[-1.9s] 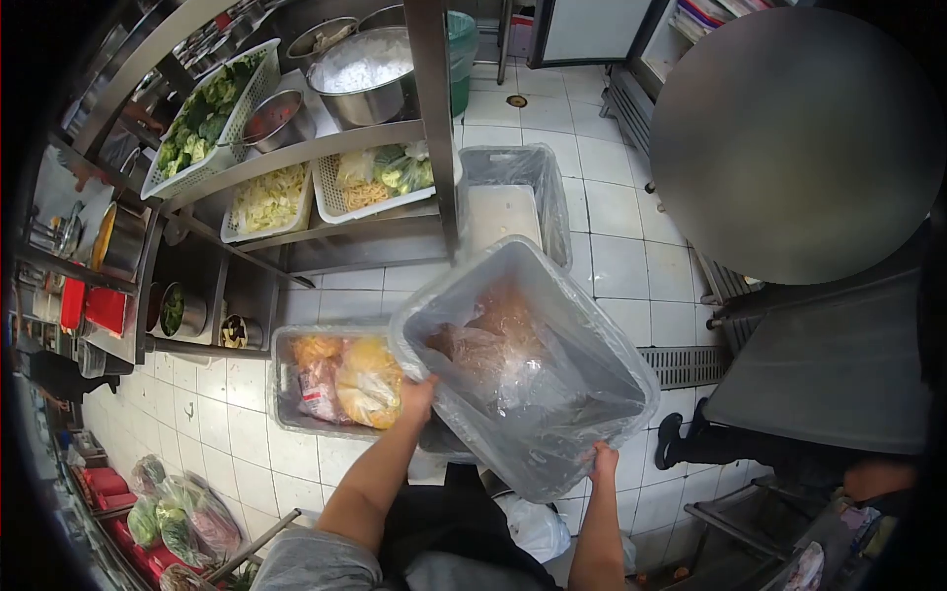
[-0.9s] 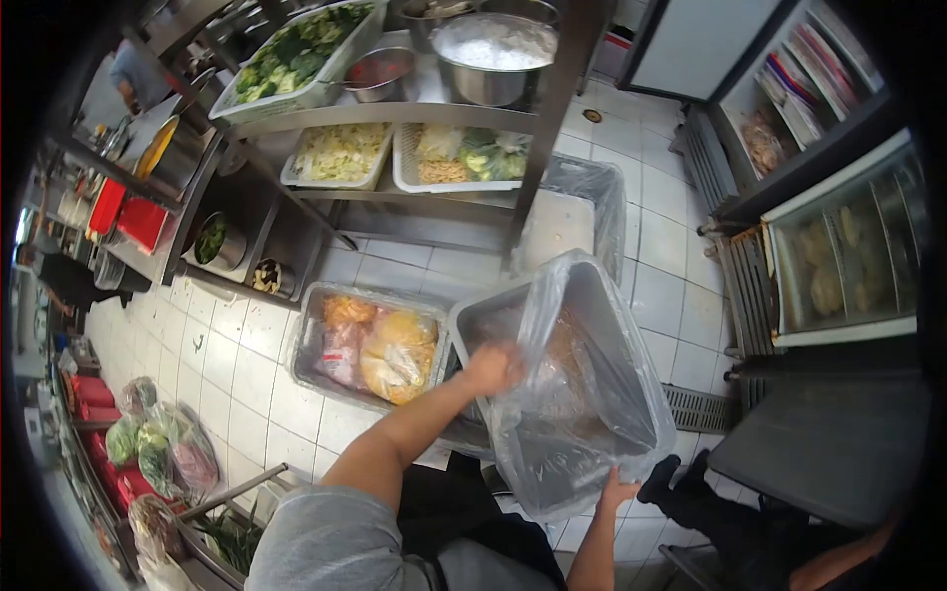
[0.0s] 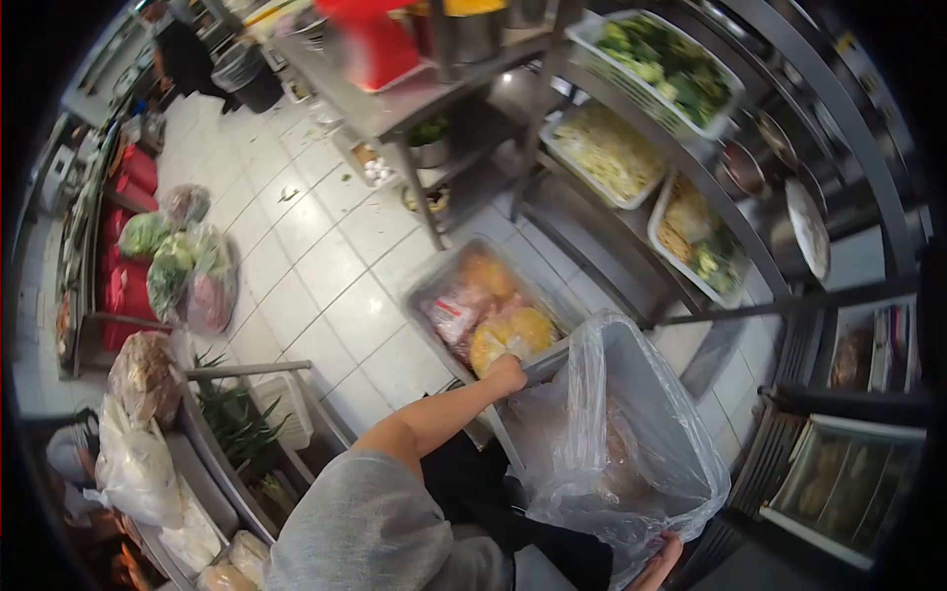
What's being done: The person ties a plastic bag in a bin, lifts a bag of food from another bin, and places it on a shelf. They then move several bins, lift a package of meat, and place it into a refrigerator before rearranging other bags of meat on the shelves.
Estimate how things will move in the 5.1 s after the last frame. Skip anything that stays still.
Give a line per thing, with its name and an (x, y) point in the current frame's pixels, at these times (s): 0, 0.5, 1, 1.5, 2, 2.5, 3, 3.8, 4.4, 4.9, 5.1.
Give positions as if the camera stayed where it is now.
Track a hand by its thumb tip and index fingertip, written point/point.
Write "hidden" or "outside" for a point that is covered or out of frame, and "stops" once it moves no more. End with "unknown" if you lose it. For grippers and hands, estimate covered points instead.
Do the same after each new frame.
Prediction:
grey plastic bin: (607, 443) (490, 346) (374, 289) (319, 267) (323, 266) (309, 292) (294, 300) stops
clear plastic bin liner: (614, 443) (501, 350) (353, 295) (302, 262) (314, 257) (306, 287) (291, 298) stops
left hand: (519, 375)/(518, 372) (346, 342)/(348, 341) (274, 329)/(277, 333) (244, 321)/(246, 326) (269, 320)/(267, 325) (261, 338)/(252, 342) (291, 325)/(275, 316) (278, 279)/(274, 247) (353, 171)/(362, 136) (402, 138)/(420, 134) (395, 136)/(405, 130)
right hand: (666, 534)/(665, 534) (613, 417)/(619, 401) (447, 273)/(453, 255) (338, 215)/(348, 203) (342, 213)/(344, 207) (332, 246)/(337, 237) (307, 285)/(323, 275) (411, 426)/(420, 428) (467, 488)/(470, 488) (435, 354)/(438, 353) (451, 331)/(467, 331)

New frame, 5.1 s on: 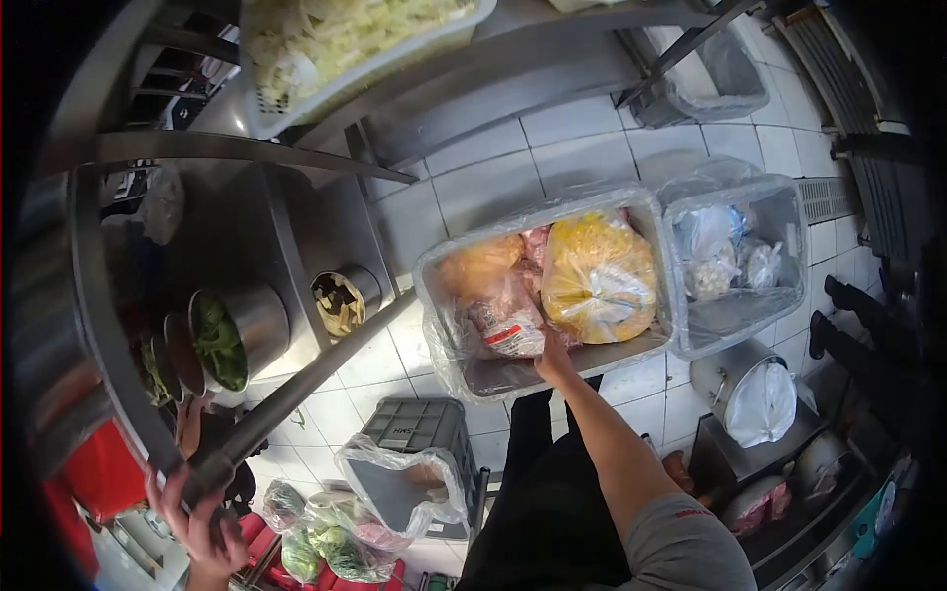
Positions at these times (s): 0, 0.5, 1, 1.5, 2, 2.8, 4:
meat package with red and white label: (506, 318) (493, 325) (498, 323) (570, 392) outside outside (865, 360)
left hand: (220, 521)/(207, 494) (229, 514)/(223, 488) (223, 517)/(220, 497) (218, 536)/(209, 514) outside/(502, 533) outside unknown
right hand: (535, 355)/(545, 332) (506, 377)/(516, 344) (507, 368)/(512, 370) (554, 439)/(554, 442) outside (825, 551)/(829, 553) (819, 555)/(826, 551)

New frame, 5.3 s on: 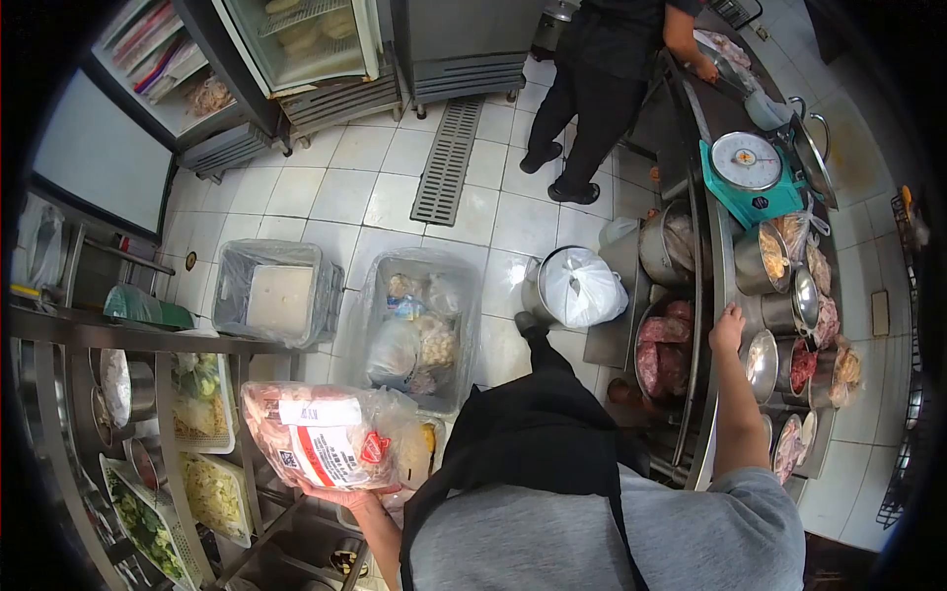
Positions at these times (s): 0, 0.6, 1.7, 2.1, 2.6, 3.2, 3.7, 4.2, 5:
meat package with red and white label: (326, 437) hidden (347, 263) (300, 229) (237, 141) (207, 152) (181, 161) (187, 172) (183, 214)
knotted bag of brown food: (207, 96) (207, 96) (207, 96) (207, 96) (207, 96) (207, 96) (207, 96) (209, 100) (219, 202)
right hand: (725, 325)/(732, 304) (725, 326)/(732, 307) (562, 93)/(546, 87) (426, 26)/(416, 29) (440, 62)/(442, 66) (275, 77)/(275, 81) (209, 95)/(211, 92) (204, 88)/(206, 81) (208, 196)/(209, 197)

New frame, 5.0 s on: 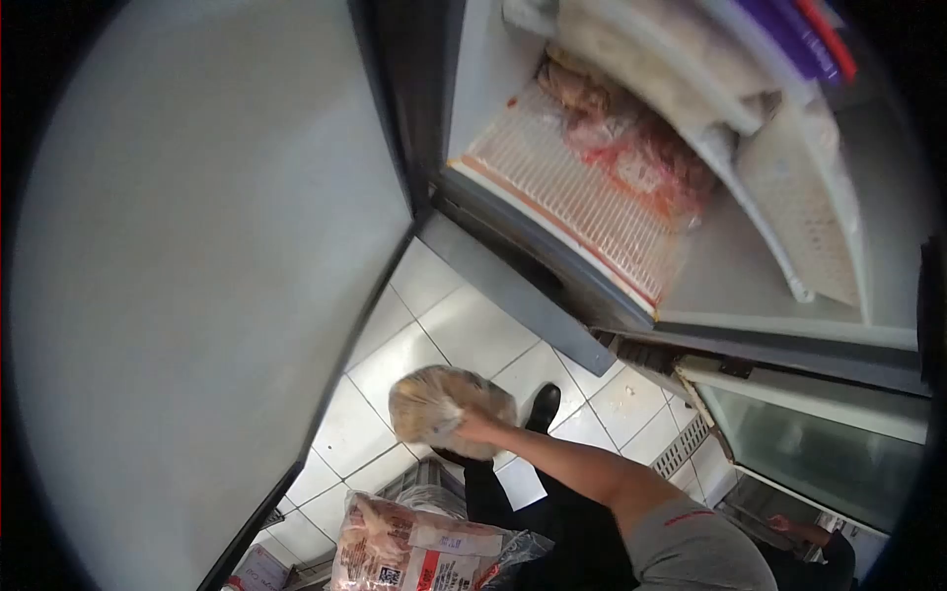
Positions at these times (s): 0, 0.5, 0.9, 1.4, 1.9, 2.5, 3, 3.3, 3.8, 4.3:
meat package with red and white label: (425, 554) (445, 520) (443, 512) (441, 504) (453, 495) (457, 494) (462, 496) (454, 499) (472, 484) (486, 459)
knotted bag of brown food: (448, 409) (441, 350) stops
large clear bag of red meat: (651, 163) (651, 163) (651, 163) (654, 161) (659, 183) (634, 228) stops
small oval bag of frozen meat: hidden (701, 118) (701, 118) (701, 118) (693, 141) (680, 174) (641, 161) (520, 114) (535, 116) (535, 116)
left hand: outside/(374, 565) (397, 551)/(402, 532) (395, 544)/(394, 524) (393, 537)/(394, 520) (405, 527)/(404, 509) (415, 527)/(407, 512) (420, 533)/(415, 512) (417, 535)/(414, 515) (435, 521)/(429, 504) (452, 495)/(447, 483)
right hand: (447, 426)/(443, 411) (508, 327)/(504, 324) (686, 169)/(683, 166) (696, 167)/(684, 161) (691, 219)/(683, 213) (680, 211)/(728, 183) (640, 184)/(669, 149) (535, 138)/(526, 101) (633, 99)/(634, 79) (655, 95)/(663, 85)

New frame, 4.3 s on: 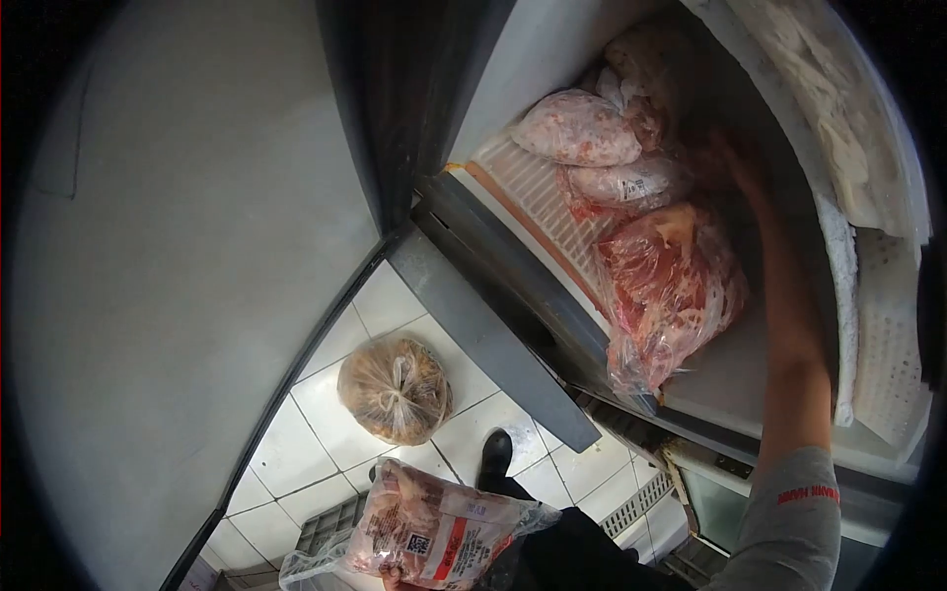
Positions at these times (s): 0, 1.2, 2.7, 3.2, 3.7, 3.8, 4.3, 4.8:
meat package with red and white label: (438, 532) (428, 525) (470, 480) (469, 476) (459, 517) (461, 517) (510, 352) (493, 362)
whitish bag of frozen meat with blue print: (707, 160) (717, 155) (716, 154) (728, 152) (641, 149) (641, 152) (663, 177) (663, 177)
left hand: (396, 570)/(391, 552) (391, 558)/(386, 537) (422, 510)/(426, 483) (426, 505)/(423, 474) (411, 552)/(407, 519) (416, 554)/(406, 516) (417, 404)/(432, 343) (410, 394)/(430, 347)
right hand: (713, 141)/(720, 132) (741, 163)/(720, 155) (733, 154)/(729, 148) (765, 173)/(735, 148) (598, 177)/(638, 186) (577, 169)/(628, 176) (692, 370)/(731, 355) (694, 311)/(695, 291)

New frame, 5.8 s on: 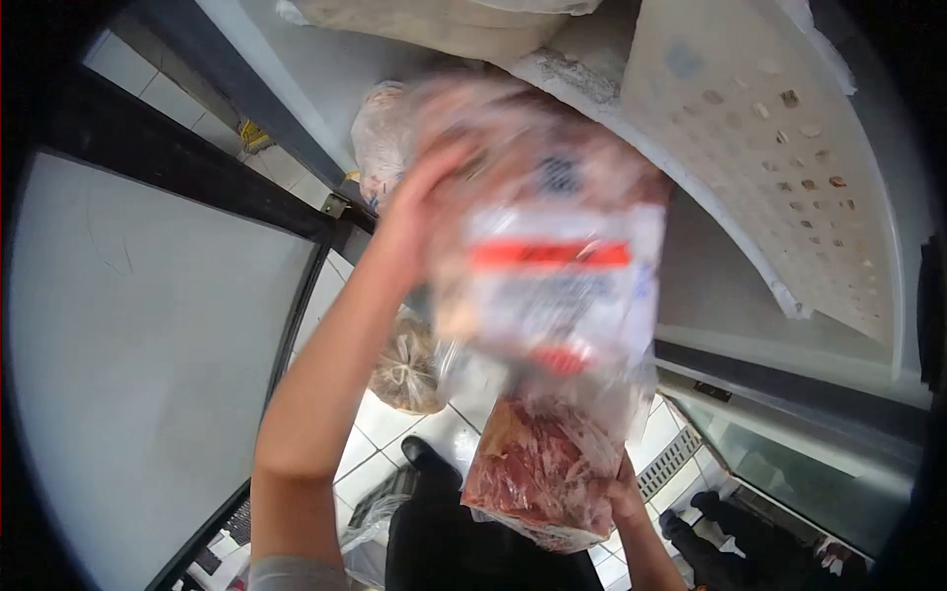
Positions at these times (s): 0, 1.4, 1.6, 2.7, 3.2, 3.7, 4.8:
large clear bag of red meat: (547, 465) (631, 181) (589, 158) (587, 123) stops
whitish bag of frozen meat with blue print: (382, 143) (382, 143) (382, 143) (382, 143) (382, 143) (382, 143) (362, 175)
left hand: (453, 144)/(481, 132) (616, 130)/(589, 85) (563, 201)/(528, 158) (394, 461)/(383, 436) (381, 453)/(379, 435) (370, 353)/(366, 327) (419, 182)/(349, 163)
right hand: (595, 488)/(599, 435) (598, 213)/(648, 169) (574, 193)/(621, 130) (539, 217)/(574, 206) (618, 178)/(628, 178) (564, 278)/(583, 241) (538, 278)/(532, 259)

